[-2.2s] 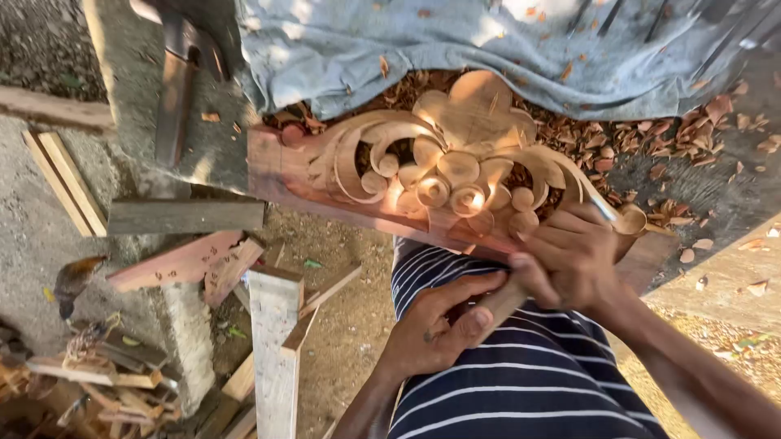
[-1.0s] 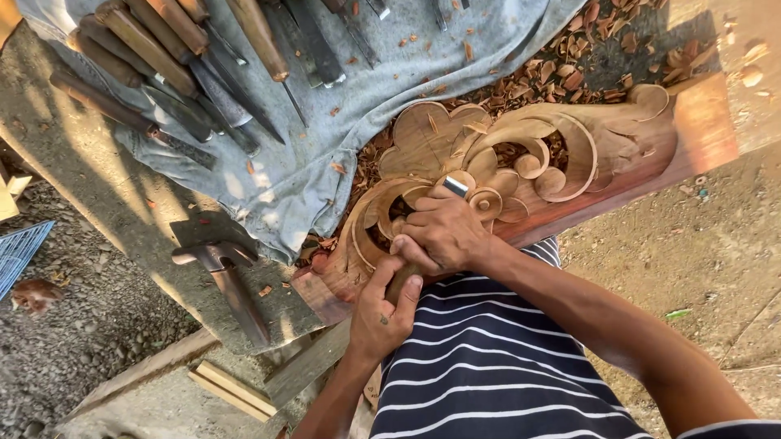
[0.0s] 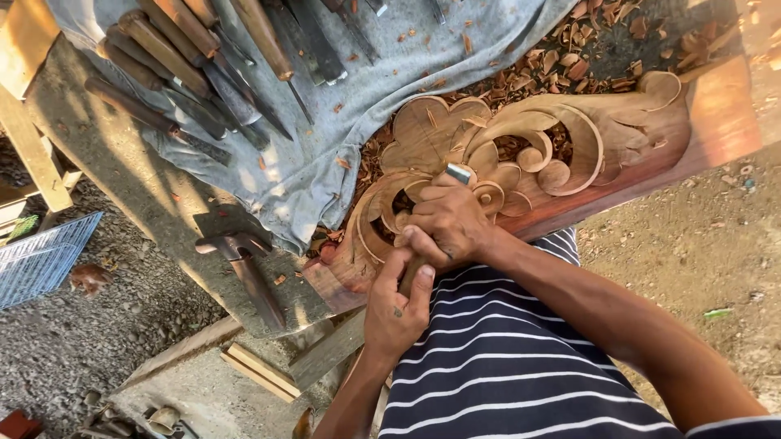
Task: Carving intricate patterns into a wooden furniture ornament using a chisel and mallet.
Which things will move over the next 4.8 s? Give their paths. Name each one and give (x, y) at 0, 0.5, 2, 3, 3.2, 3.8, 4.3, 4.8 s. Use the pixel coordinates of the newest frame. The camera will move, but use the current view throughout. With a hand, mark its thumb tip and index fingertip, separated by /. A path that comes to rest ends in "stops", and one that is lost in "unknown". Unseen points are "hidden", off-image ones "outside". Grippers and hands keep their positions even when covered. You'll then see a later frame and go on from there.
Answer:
wide flat chisel with pale wooden handle: (428, 234) (431, 236) (449, 229) (455, 235) (454, 234) (452, 239) (311, 247) (307, 263)
left hand: (428, 267)/(424, 251) (432, 269)/(430, 255) (455, 264)/(446, 243) (464, 268)/(457, 253) (464, 269)/(458, 248) (458, 274)/(454, 255) (326, 292)/(301, 259) (322, 302)/(303, 268)
right hand: (410, 235)/(426, 237) (414, 240)/(424, 241) (432, 235)/(442, 227) (441, 239)/(453, 228) (443, 238)/(457, 228) (436, 244)/(450, 233) (460, 185)/(477, 110) (452, 200)/(445, 169)

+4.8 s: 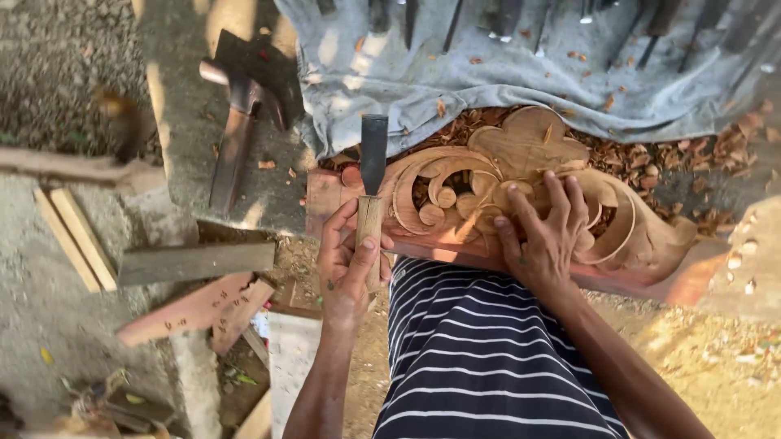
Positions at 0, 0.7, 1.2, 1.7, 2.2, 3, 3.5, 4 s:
wide flat chisel with pale wooden handle: (371, 199) (419, 293) (429, 269) (434, 262) (432, 257) (418, 255) (424, 253) (410, 262)
left hand: (370, 239)/(358, 202) (434, 322)/(412, 290) (445, 297)/(431, 270) (444, 293)/(435, 276) (443, 287)/(431, 270) (418, 284)/(398, 280) (427, 283)/(419, 264) (425, 314)/(415, 317)
right hand: (499, 220)/(512, 193) (478, 229)/(467, 190) (417, 288)/(406, 264) (420, 285)/(436, 261) (414, 264)/(431, 257) (417, 259)/(428, 254) (413, 256)/(427, 251) (389, 257)/(417, 250)

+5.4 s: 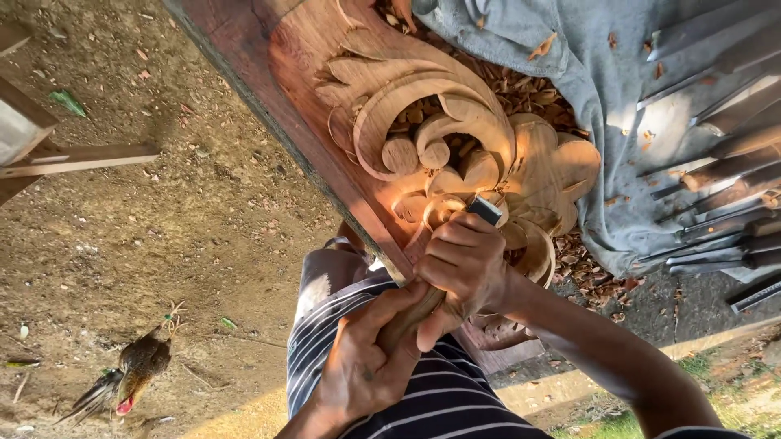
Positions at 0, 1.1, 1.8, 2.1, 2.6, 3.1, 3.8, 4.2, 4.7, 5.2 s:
wide flat chisel with pale wooden handle: (437, 285) (429, 279) (427, 276) (430, 272) (433, 263) (431, 270) (429, 269) (425, 272) (382, 330) (612, 177)
left hand: (422, 329)/(407, 289) (409, 319)/(411, 295) (402, 327)/(391, 307) (414, 315)/(418, 282) (414, 311)/(415, 280) (414, 315)/(413, 280) (408, 312)/(412, 285) (405, 318)/(402, 311) (335, 360)/(333, 288) (661, 193)/(613, 93)
right hand: (427, 354)/(437, 273) (421, 264)/(435, 265) (419, 252)/(431, 250) (407, 280)/(428, 263) (415, 262)/(426, 254) (412, 289)/(424, 259) (400, 275)/(425, 258) (399, 274)/(416, 263) (375, 359)/(398, 311) (542, 287)/(590, 264)

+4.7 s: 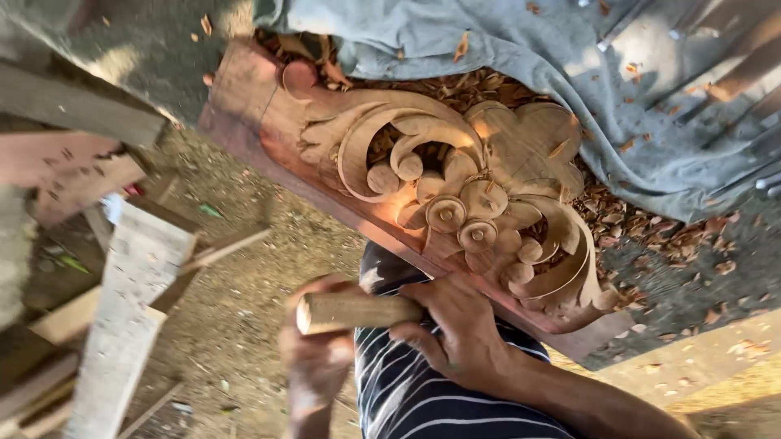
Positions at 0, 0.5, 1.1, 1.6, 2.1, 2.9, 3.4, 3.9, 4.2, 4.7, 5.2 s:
wide flat chisel with pale wooden handle: (397, 311) (454, 125) (664, 80) (657, 92) (658, 105) outside (531, 50) (493, 242) (502, 231) (523, 227) (506, 219)
left hand: (348, 340)/(341, 285) (468, 127)/(450, 54) (723, 56)/(729, 31) (717, 77)/(716, 47) (723, 92)/(721, 44) outside (599, 1)/outside (491, 308)/(531, 240) (463, 259)/(448, 233) (522, 266)/(528, 246) (493, 258)/(490, 236)
right hand: (394, 336)/(408, 292) (563, 233)/(612, 193) (761, 93)/(695, 49) (737, 78)/(699, 45) (711, 111)/(689, 70) (772, 145)/(708, 118) (776, 138)/(737, 115) (506, 240)/(483, 230) (510, 240)/(502, 229) (484, 234)/(493, 212) (487, 210)/(487, 217)

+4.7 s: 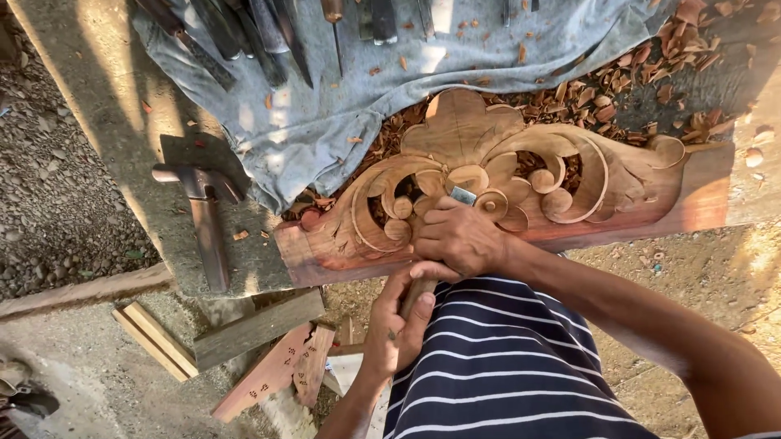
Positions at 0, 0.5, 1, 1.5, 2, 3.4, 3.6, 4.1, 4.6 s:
wide flat chisel with pale wooden handle: (434, 256) (440, 250) (433, 256) (426, 251) (428, 248) (437, 240) (437, 242) stops
left hand: (430, 292)/(435, 272) (438, 288)/(438, 269) (426, 289)/(424, 272) (414, 274)/(416, 251) (415, 267)/(418, 251) (427, 256)/(430, 243) stops
right hand: (412, 278)/(424, 252) (416, 255)/(434, 254) (417, 266)/(434, 251) (423, 294)/(428, 237) (420, 291)/(428, 234) (419, 268)/(441, 232) (422, 247)/(440, 230) (431, 240)/(440, 230) (430, 240)/(446, 228)

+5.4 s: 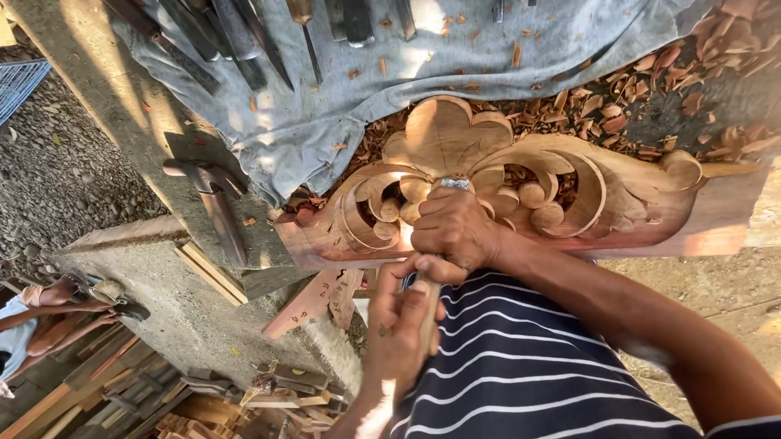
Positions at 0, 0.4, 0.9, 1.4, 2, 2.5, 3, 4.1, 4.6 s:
wide flat chisel with pale wooden handle: (434, 262) (471, 312) (427, 325) (186, 310) outside outside stops
claw hammer with wooden handle: (216, 205) (216, 205) (216, 205) (216, 205) (216, 205) (216, 205) (105, 319) hidden hidden
left hand: (425, 286)/(430, 269) (437, 385)/(446, 347) (387, 404)/(402, 332) (45, 394)/(111, 313) outside (112, 202)/(53, 196) (149, 294)/(161, 290) unknown
right hand: (424, 263)/(442, 246) (442, 351)/(450, 313) (421, 328)/(428, 312) (398, 303)/(403, 262) (453, 266)/(500, 200) (457, 284)/(471, 230) (465, 277)/(479, 216) (516, 240)/(520, 224) outside

